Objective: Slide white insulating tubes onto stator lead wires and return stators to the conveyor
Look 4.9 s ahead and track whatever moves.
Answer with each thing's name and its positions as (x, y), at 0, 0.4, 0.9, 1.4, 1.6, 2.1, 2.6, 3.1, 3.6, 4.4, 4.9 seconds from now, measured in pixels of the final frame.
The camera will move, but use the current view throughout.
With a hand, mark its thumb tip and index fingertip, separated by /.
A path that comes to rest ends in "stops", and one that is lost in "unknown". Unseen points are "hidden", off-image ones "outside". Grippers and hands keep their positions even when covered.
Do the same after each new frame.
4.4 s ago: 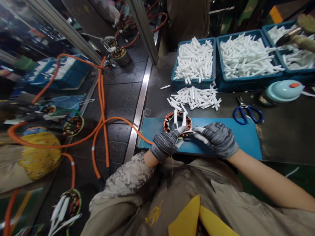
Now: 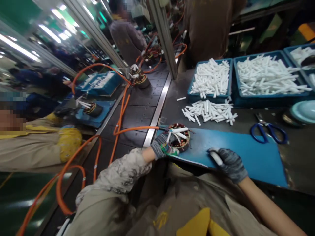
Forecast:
copper-wound stator with orange cable: (178, 137) (187, 138) (185, 138) (186, 138) (186, 138) (186, 138) (188, 138) stops
left hand: (179, 141)/(179, 133) (168, 156)/(176, 147) (187, 124)/(186, 122) (187, 139)/(186, 131) (189, 140)/(184, 134) (185, 139)/(181, 139) (193, 139)/(185, 136) (194, 142)/(189, 136) (179, 144)/(179, 136) (193, 137)/(188, 125) (188, 142)/(191, 135)
right hand: (211, 153)/(208, 151) (209, 147)/(205, 139) (197, 140)/(188, 131) unknown

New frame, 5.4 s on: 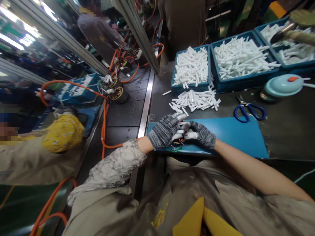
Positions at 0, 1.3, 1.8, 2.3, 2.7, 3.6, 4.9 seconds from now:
copper-wound stator with orange cable: (178, 133) (180, 143) (182, 143) (183, 144) (185, 143) (178, 132) (174, 129)
left hand: (182, 134)/(186, 125) (177, 140)/(186, 135) (182, 142)/(191, 129) (179, 145)/(190, 129) (186, 140)/(185, 132) (174, 150)/(171, 124) (182, 139)/(177, 128)
right hand: (183, 136)/(182, 132) (184, 142)/(176, 137) (183, 143)/(177, 139) (182, 143)/(179, 139) (189, 137)/(188, 132) (183, 137)/(184, 131) (194, 114)/(193, 109)

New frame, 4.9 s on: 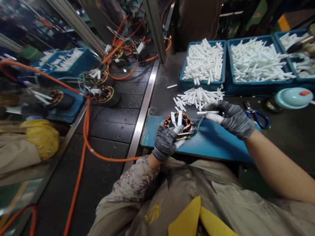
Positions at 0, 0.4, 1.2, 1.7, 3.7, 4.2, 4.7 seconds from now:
copper-wound stator with orange cable: (106, 96) (106, 96) (106, 96) (106, 96) (96, 107) (115, 114) (157, 128)
white insulating tube: (208, 113) (203, 119) (199, 124) (195, 126) hidden hidden hidden
left hand: (184, 138)/(182, 126) (184, 138)/(182, 126) (185, 138)/(185, 127) (186, 138)/(184, 127) (106, 100)/(95, 95) (122, 121)/(116, 116) (165, 131)/(161, 122)
right hand: (204, 114)/(203, 109) (204, 121)/(200, 117) (197, 128)/(194, 126) (192, 129)/(192, 128) (208, 138)/(203, 137) (207, 136)/(202, 137) (204, 136)/(200, 136)

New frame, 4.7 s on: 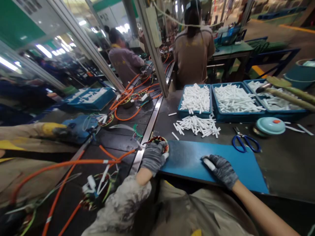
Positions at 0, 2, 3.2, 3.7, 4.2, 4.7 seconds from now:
copper-wound stator with orange cable: (158, 148) (190, 152) (188, 153) stops
left hand: (166, 153)/(163, 144) (191, 159)/(193, 148) unknown
right hand: (203, 158)/(200, 159) (198, 159)/(188, 152) (187, 158)/(185, 157) (196, 156)/(197, 154) (201, 160)/(197, 157) (193, 160)/(188, 158)

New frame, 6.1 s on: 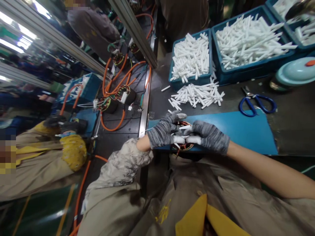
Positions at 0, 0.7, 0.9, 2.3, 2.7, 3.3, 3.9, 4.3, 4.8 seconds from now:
copper-wound stator with orange cable: (183, 136) (178, 131) (170, 132) (169, 130) (169, 130) (169, 130) (171, 129) (131, 146) (93, 164)
white insulating tube: hidden hidden hidden hidden (204, 131) (185, 137) (188, 136) (138, 142) hidden
left hand: (184, 140)/(181, 136) (177, 147)/(175, 125) (179, 141)/(169, 121) (180, 139)/(176, 129) (180, 138)/(176, 128) (177, 140)/(177, 135) (179, 141)/(177, 131) (137, 154)/(132, 144) (124, 130)/(116, 121)
right hand: (186, 138)/(187, 137) (189, 150)/(188, 140) (179, 149)/(183, 131) (178, 113)/(174, 113) (200, 132)/(200, 128) (187, 138)/(181, 136) (201, 129)/(200, 131) (202, 133)/(200, 132) (202, 133)/(201, 132)

